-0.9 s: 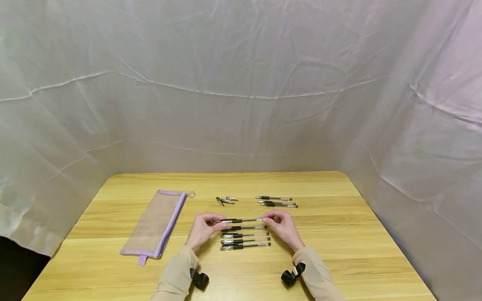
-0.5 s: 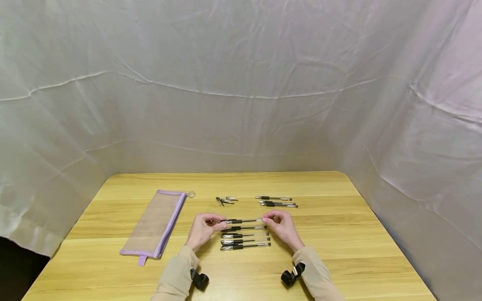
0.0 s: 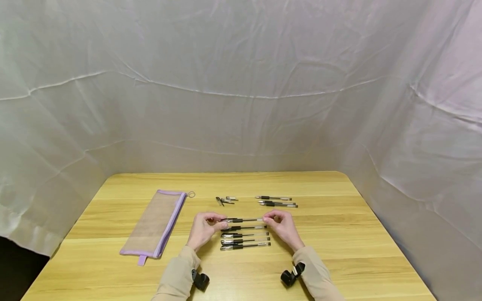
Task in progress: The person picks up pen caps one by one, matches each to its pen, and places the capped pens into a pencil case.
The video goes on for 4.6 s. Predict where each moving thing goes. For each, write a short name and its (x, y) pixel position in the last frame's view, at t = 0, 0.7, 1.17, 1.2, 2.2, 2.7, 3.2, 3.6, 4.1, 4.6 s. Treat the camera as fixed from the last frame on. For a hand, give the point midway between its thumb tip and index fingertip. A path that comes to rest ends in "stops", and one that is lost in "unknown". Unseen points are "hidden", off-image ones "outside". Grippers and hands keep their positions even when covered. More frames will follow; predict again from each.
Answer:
left hand: (229, 222) (228, 219) (229, 219) (229, 219) (225, 220) (225, 220) (216, 215) stops
right hand: (264, 219) (264, 219) (265, 215) (265, 215) (263, 219) (264, 219) (293, 206) stops

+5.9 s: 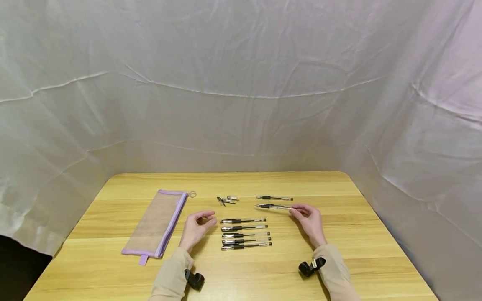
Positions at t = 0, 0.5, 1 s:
black gel pen: (275, 207) (269, 210) (265, 210)
left hand: (217, 217) (215, 205) (221, 200)

